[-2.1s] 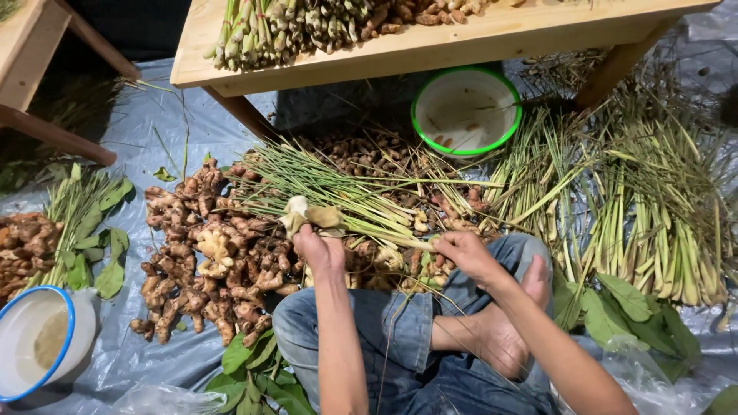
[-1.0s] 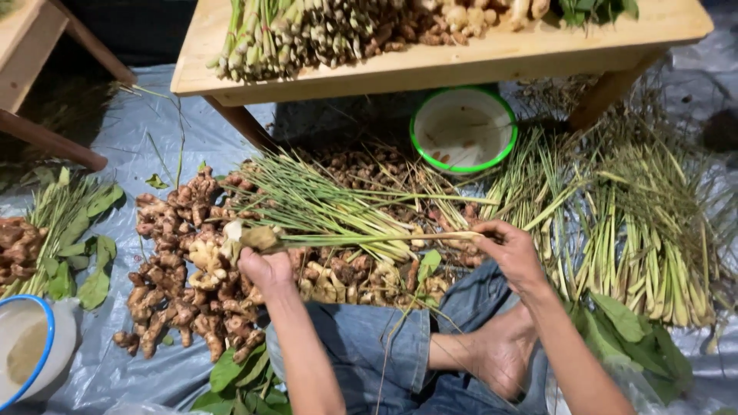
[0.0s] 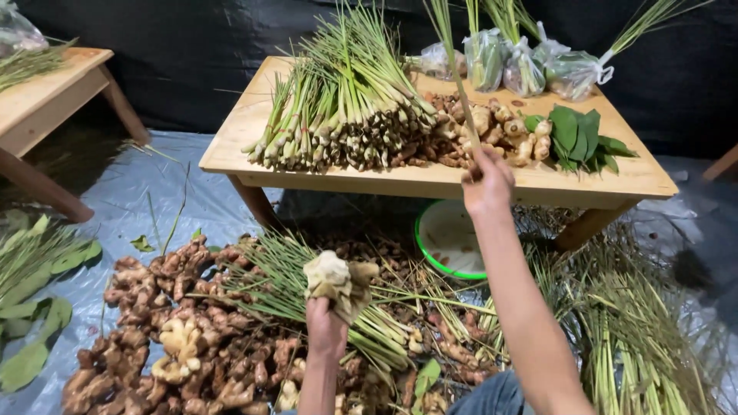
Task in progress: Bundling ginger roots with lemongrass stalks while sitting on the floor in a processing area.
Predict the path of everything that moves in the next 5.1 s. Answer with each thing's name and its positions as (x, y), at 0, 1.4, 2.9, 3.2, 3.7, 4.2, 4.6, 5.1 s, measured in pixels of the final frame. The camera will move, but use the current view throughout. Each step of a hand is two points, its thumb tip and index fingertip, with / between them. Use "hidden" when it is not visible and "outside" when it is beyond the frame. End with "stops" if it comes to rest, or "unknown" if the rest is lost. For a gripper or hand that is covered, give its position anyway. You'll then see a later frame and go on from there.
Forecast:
stained beige cloth: (337, 282) (325, 318) (331, 335) (334, 335) (358, 340) (391, 329) (364, 315) (370, 301)
lemongrass stalk: hidden hidden hidden hidden (342, 290) (345, 303) (367, 318) (441, 328)
left hand: (330, 286)/(340, 265) (301, 318)/(319, 303) (307, 335)/(322, 323) (308, 333)/(326, 323) (352, 335)/(359, 333) (389, 338)/(390, 335) (366, 311)/(362, 302) (368, 299)/(366, 290)
right hand: (479, 152)/(484, 148) (411, 294)/(405, 289) (394, 330)/(398, 327) (391, 332)/(397, 325) (398, 325)/(394, 324) (402, 352)/(404, 344) (439, 372)/(442, 364) (544, 368)/(543, 357)

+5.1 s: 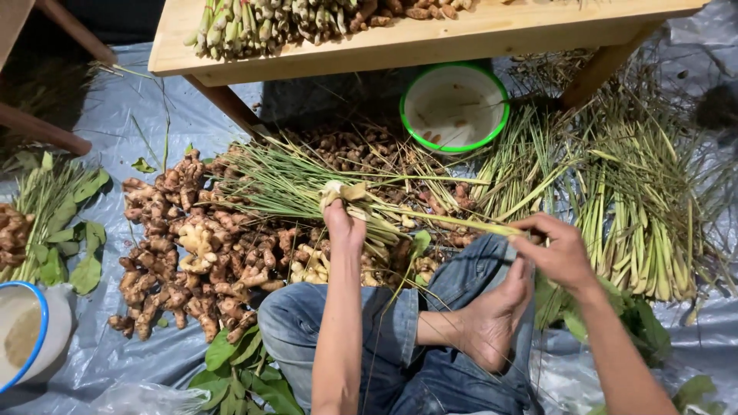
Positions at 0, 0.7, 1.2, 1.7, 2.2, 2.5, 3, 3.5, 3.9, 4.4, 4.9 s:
stained beige cloth: (343, 196) (324, 212) (366, 213) (381, 222) (383, 230) (379, 228) (371, 220) (312, 209) (297, 212) (278, 207) (216, 226)
lemongrass stalk: (409, 213) (425, 133) (306, 168) (334, 153) (397, 133) (368, 137) (327, 183) (337, 219) (350, 226) (335, 221) (389, 156)
left hand: (340, 194)/(337, 186) (311, 201)/(317, 193) (368, 214)/(365, 206) (386, 220)/(389, 218) (388, 230)/(379, 221) (386, 229)/(370, 220) (375, 226)/(358, 218) (318, 207)/(304, 200) (295, 212)/(285, 206) (272, 208)/(268, 199) (217, 226)/(217, 212)
right hand: (511, 240)/(511, 229) (538, 203)/(539, 193) (433, 219)/(427, 212) (411, 214)/(402, 205) (386, 208)/(394, 207) (389, 215)/(389, 212) (389, 252)/(393, 241) (411, 255)/(413, 246) (434, 250)/(432, 235) (428, 243)/(421, 229) (495, 157)/(489, 142)

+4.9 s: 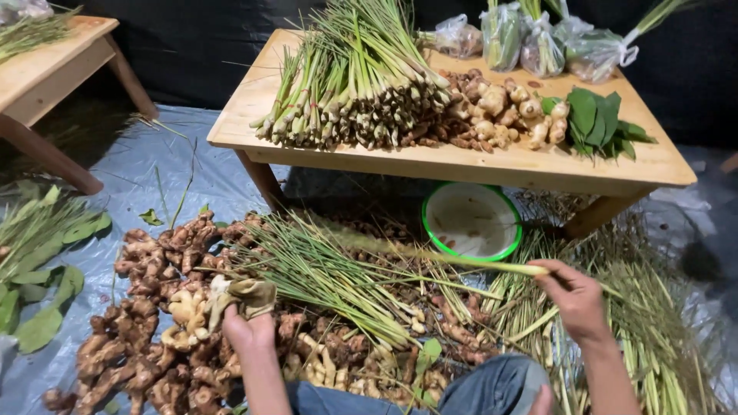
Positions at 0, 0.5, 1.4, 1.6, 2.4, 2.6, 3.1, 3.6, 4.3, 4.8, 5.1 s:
stained beige cloth: (240, 296) (332, 299) (305, 284) (311, 291) (340, 314) (345, 316) (342, 326) (357, 318) (400, 305) stops
lemongrass stalk: (432, 255) (413, 36) hidden hidden hidden hidden hidden hidden hidden hidden hidden
thick lemongrass stalk: hidden hidden hidden hidden (339, 278) (341, 278) (371, 276) (398, 239) (355, 246) (351, 253) (338, 246)
left hand: (243, 296)/(243, 281) (314, 297)/(328, 285) (278, 285)/(297, 275) (284, 289)/(301, 279) (319, 312)/(332, 303) (323, 312)/(335, 305) (319, 315)/(333, 309) (343, 312)/(356, 307) (414, 312)/(401, 301) (399, 305)/(392, 296) (403, 303)/(393, 290)
right hand: (537, 276)/(532, 261) (454, 90)/(460, 78) (390, 246)/(388, 243) (394, 307)/(392, 305) (396, 323)/(397, 318) (403, 315)/(400, 310) (466, 297)/(461, 288) (499, 303)/(494, 293) (415, 320)/(417, 315) (410, 332)/(417, 331) (413, 328)/(418, 329)

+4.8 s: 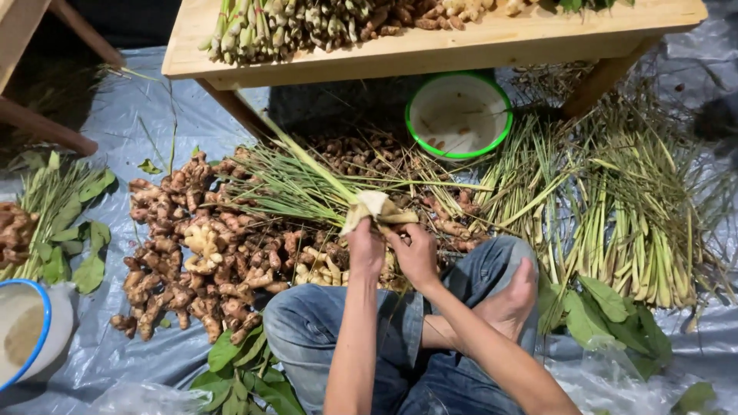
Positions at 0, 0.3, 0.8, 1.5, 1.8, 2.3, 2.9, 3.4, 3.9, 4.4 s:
stained beige cloth: (372, 211) (370, 209) (370, 221) (368, 227) (371, 239) (350, 222) (319, 216) (281, 211) (270, 212) (264, 212)
thick lemongrass stalk: (317, 167) (300, 161) (330, 140) (338, 138) (374, 138) (303, 185) (310, 218) (326, 225) (356, 225) (430, 123)
left hand: (374, 212)/(369, 205) (376, 209)/(368, 198) (375, 220)/(370, 207) (374, 238)/(380, 236) (382, 251)/(387, 233) (351, 224)/(352, 216) (320, 208)/(315, 204) (284, 208)/(273, 197) (267, 214)/(263, 205) (249, 216)/(254, 208)
right hand: (385, 235)/(392, 234) (386, 230)/(392, 231) (400, 210)/(399, 197) (383, 213)/(376, 205) (366, 207)/(373, 209) (370, 228)/(369, 224) (378, 254)/(383, 243) (420, 255)/(417, 248) (463, 236)/(458, 233) (532, 184)/(527, 177)

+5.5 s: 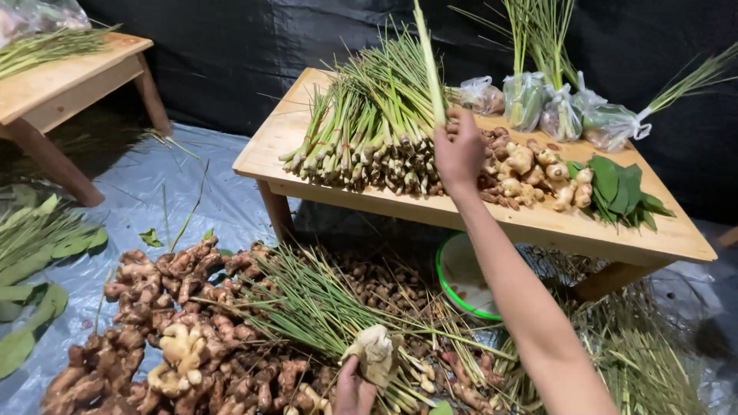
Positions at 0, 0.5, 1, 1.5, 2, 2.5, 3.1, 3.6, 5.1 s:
stained beige cloth: (374, 352) (371, 348) (371, 353) (366, 349) (360, 344) (344, 354) (345, 363) (404, 370) (423, 375)
thick lemongrass stalk: (429, 60) (386, 98) (378, 97) (377, 98) hidden hidden hidden hidden hidden
thin lemongrass stalk: hidden hidden hidden hidden hidden hidden (359, 337) (357, 331) (383, 335)
left hand: (357, 355)/(373, 341) (355, 351)/(368, 337) (354, 356)/(369, 343) (349, 355)/(364, 342) (338, 350)/(358, 339) (322, 354)/(330, 341) (321, 362)/(332, 349) (404, 375)/(401, 367) (424, 377)/(419, 367)
right hand: (442, 130)/(442, 115) (397, 122)/(407, 126) (412, 116)/(410, 120) (389, 138)/(394, 121) (417, 248)/(414, 232) (428, 369)/(429, 373) (424, 382)/(425, 377) (421, 390)/(420, 381) (448, 397)/outside

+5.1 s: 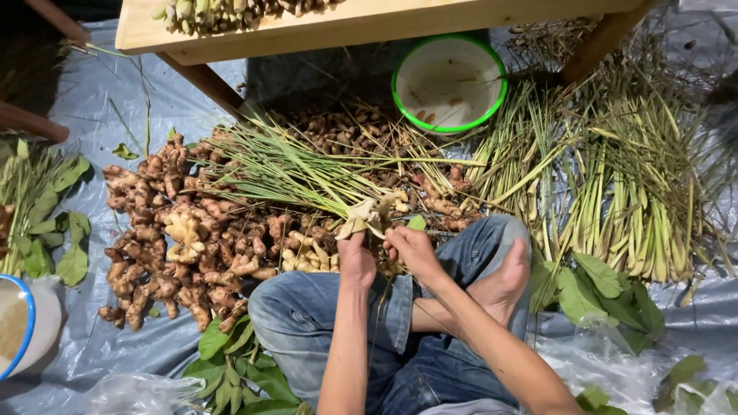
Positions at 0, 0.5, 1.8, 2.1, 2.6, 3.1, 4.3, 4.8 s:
stained beige cloth: (367, 217) (378, 218) (287, 195) (241, 188) (237, 193) (284, 196) (286, 210) (297, 221)
thin lemongrass stalk: (317, 190) (333, 179) (322, 218) (342, 210) outside outside hidden hidden
left hand: (365, 218)/(365, 211) (381, 228)/(374, 219) (283, 199)/(279, 184) (234, 189)/(220, 176) (210, 193)/(222, 175) (253, 187)/(279, 166) (270, 210)/(277, 203) (283, 217)/(290, 214)
right hand: (389, 229)/(384, 245) (385, 229)/(384, 235) (421, 250)/(419, 257) (447, 223)/(442, 224) (449, 97)/(439, 95) outside (385, 215)/(388, 216) (370, 224)/(372, 221)

